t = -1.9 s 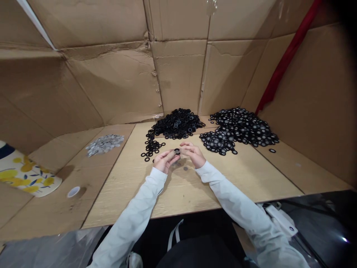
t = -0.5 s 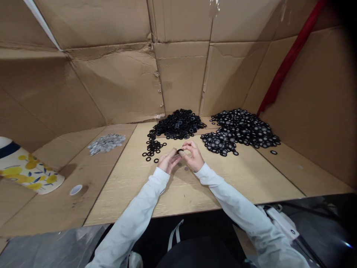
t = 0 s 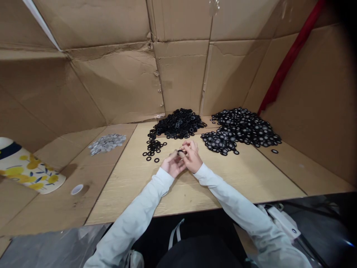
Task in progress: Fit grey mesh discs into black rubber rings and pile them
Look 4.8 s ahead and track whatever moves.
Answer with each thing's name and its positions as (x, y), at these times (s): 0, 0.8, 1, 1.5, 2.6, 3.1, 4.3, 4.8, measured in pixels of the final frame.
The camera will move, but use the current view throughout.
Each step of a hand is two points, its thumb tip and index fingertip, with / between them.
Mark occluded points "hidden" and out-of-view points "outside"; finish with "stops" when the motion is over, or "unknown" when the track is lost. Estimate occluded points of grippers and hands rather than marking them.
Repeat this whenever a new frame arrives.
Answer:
black rubber ring with grey mesh: (181, 152) (191, 142) hidden hidden hidden hidden hidden hidden
black rubber ring: (157, 160) (157, 160) (157, 160) hidden hidden (169, 156) (172, 154) (171, 151)
left hand: (177, 151)/(181, 152) (169, 149)/(169, 151) (162, 160)/(160, 160) (160, 160)/(162, 161) (176, 152)/(175, 148) (176, 151)/(174, 149) (176, 150)/(174, 150) (174, 151)/(172, 147)
right hand: (181, 153)/(179, 152) (194, 146)/(190, 143) (211, 140)/(211, 135) (197, 144)/(195, 143) (177, 149)/(176, 150) (178, 150)/(178, 148) (177, 147)/(174, 147) (178, 148)/(178, 148)

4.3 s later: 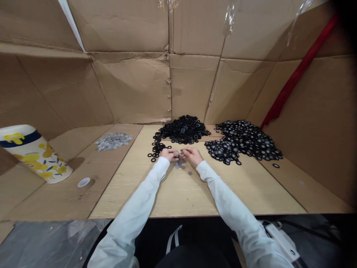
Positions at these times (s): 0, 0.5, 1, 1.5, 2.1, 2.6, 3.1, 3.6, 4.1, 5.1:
black rubber ring: (179, 156) (178, 154) (181, 152) (183, 153) stops

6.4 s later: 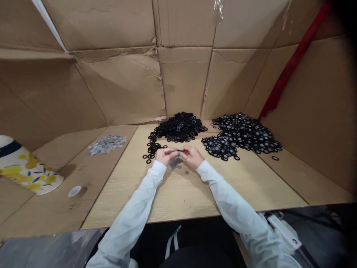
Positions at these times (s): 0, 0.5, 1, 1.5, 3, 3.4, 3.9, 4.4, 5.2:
black rubber ring: (180, 151) (180, 150) (181, 151) (182, 152) (180, 150) (182, 151) (191, 151) (182, 151) (185, 149)
grey mesh disc: hidden (180, 151) (181, 151) hidden (180, 151) (182, 151) (191, 151) hidden hidden
left hand: (180, 153)/(179, 150) (180, 152)/(178, 149) (180, 151)/(180, 151) (181, 157)/(183, 152) (181, 153)/(179, 149) (182, 154)/(180, 151) (164, 145)/(162, 143) (181, 153)/(181, 151) (183, 150)/(182, 148)
right hand: (179, 154)/(179, 154) (179, 151)/(179, 152) (181, 151)/(182, 154) (184, 152)/(182, 155) (181, 151)/(180, 151) (182, 152)/(182, 153) (189, 149)/(189, 151) (182, 153)/(181, 153) (186, 151)/(184, 152)

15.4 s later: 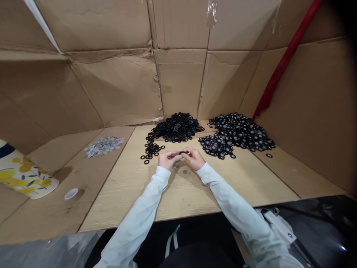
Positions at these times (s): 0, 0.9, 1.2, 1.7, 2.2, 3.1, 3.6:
left hand: (182, 156)/(181, 152) (182, 156)/(181, 153) (182, 155)/(181, 152) (181, 156)/(181, 153) (181, 156)/(179, 153) (177, 149)/(183, 154) (179, 152)/(183, 152)

